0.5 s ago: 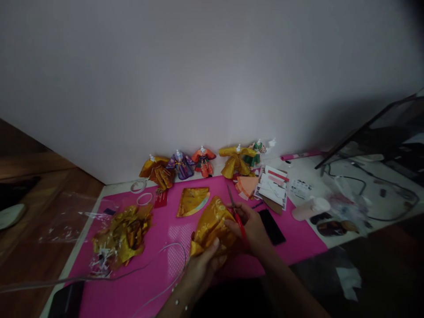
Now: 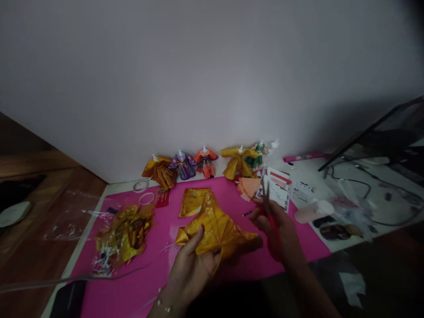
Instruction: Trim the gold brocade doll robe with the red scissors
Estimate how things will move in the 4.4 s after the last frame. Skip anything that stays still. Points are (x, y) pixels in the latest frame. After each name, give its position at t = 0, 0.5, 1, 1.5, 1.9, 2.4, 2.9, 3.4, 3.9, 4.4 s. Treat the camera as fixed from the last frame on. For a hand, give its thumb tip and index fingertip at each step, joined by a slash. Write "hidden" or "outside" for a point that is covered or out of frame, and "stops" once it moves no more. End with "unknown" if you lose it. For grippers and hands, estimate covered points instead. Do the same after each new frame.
gold brocade fabric: (216, 233) (210, 226) (211, 222) (212, 225) stops
red-handled scissors: (270, 216) (257, 241) (242, 270) (241, 268) (239, 265) (238, 265) (238, 264) (238, 269) stops
left hand: (206, 224)/(221, 218) (201, 220)/(209, 205) (207, 222)/(211, 201) (210, 225)/(212, 204) (209, 224)/(218, 210) (209, 224)/(217, 214) (207, 224)/(215, 210) (206, 224)/(212, 207) stops

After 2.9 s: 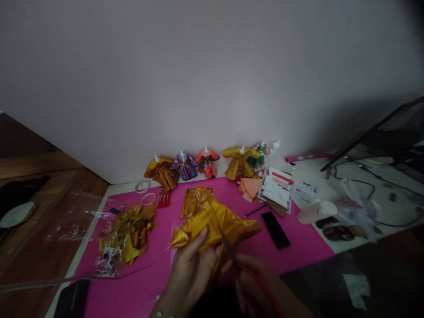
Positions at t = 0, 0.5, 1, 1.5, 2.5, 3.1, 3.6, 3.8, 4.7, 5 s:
left hand: (210, 225)/(218, 211) (209, 225)/(214, 208) (208, 225)/(215, 206) (210, 227)/(214, 207) (209, 228)/(214, 208) (208, 227)/(211, 208) (207, 228)/(208, 208) (207, 228)/(208, 207) (212, 230)/(219, 229) (214, 231)/(219, 217)
right hand: (239, 273)/(221, 270) (239, 277)/(221, 280) (238, 281)/(222, 283) (236, 282)/(223, 284) (238, 282)/(225, 288) (237, 285)/(230, 290) (241, 287)/(231, 291) (240, 285)/(231, 289) (231, 283)/(225, 286) (234, 279)/(224, 284)

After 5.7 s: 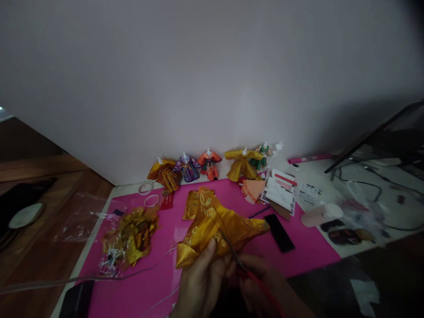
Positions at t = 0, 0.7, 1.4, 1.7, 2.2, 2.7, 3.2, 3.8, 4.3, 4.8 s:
left hand: (216, 235)/(222, 237) (215, 238)/(222, 245) (217, 243)/(226, 242) (218, 244)/(224, 246) (218, 244)/(226, 244) (217, 245)/(223, 247) (219, 251)/(224, 248) (224, 254)/(238, 259) (222, 255)/(236, 256) (225, 256)/(237, 265)
right hand: (242, 286)/(229, 288) (243, 286)/(226, 289) (237, 281)/(224, 285) (235, 279)/(225, 285) (241, 283)/(224, 283) (242, 289)/(222, 282) (249, 290)/(220, 284) unknown

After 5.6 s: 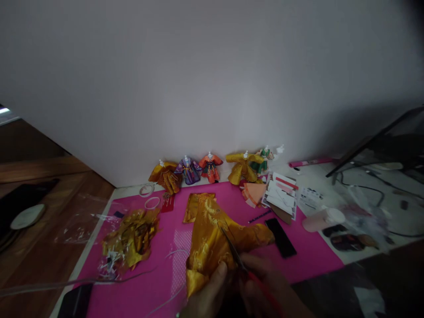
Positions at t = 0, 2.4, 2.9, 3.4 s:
red-handled scissors: (244, 269) (240, 266) (236, 258) (231, 256)
right hand: (248, 292)/(223, 292) (243, 282)/(220, 283) (232, 266)/(220, 275) (224, 264)/(223, 269)

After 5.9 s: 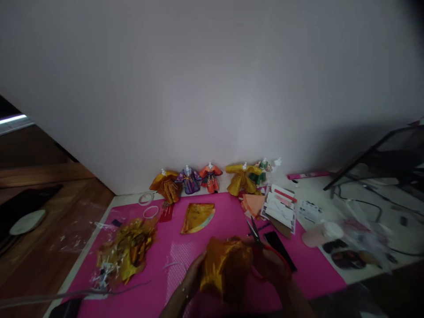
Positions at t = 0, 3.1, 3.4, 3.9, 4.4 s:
gold brocade fabric: (227, 265) (218, 267) (218, 266) stops
red-handled scissors: (262, 248) (250, 299) (247, 294) stops
left hand: (211, 251)/(217, 254) (215, 247)/(219, 246) (217, 249)/(225, 251) (220, 252)/(227, 250) (222, 254)/(225, 254)
right hand: (258, 246)/(244, 242) (249, 313)/(235, 303) (245, 305)/(228, 299) (243, 298)/(227, 296) (244, 300)/(226, 307)

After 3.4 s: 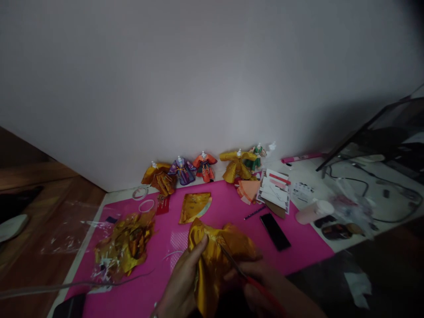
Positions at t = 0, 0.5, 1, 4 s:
right hand: (242, 289)/(226, 283) (240, 284)/(225, 281) (241, 287)/(225, 292) (239, 291)/(230, 292)

